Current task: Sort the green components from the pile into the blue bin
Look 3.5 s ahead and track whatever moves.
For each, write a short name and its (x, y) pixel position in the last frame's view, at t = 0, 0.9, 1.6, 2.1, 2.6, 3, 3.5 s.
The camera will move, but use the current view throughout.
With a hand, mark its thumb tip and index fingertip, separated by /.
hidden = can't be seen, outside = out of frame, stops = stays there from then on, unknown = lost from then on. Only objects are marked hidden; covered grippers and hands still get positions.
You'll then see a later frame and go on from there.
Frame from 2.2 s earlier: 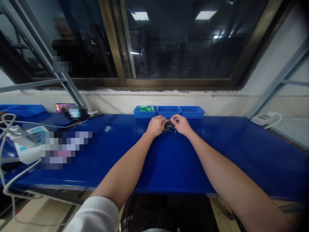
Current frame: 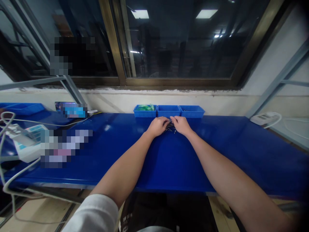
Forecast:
small metal pin: (170, 120) (176, 113) hidden hidden hidden hidden hidden
left hand: (169, 123)/(170, 123) (165, 119)/(164, 115) (166, 123)/(164, 119) (163, 121)/(162, 118) (162, 121)/(160, 118) (169, 121)/(169, 119) (166, 119)/(167, 122)
right hand: (171, 117)/(173, 125) (173, 114)/(174, 110) (175, 118)/(178, 111) (188, 119)/(183, 117) (186, 123)/(185, 123) (174, 118)/(172, 119) (167, 119)/(168, 118)

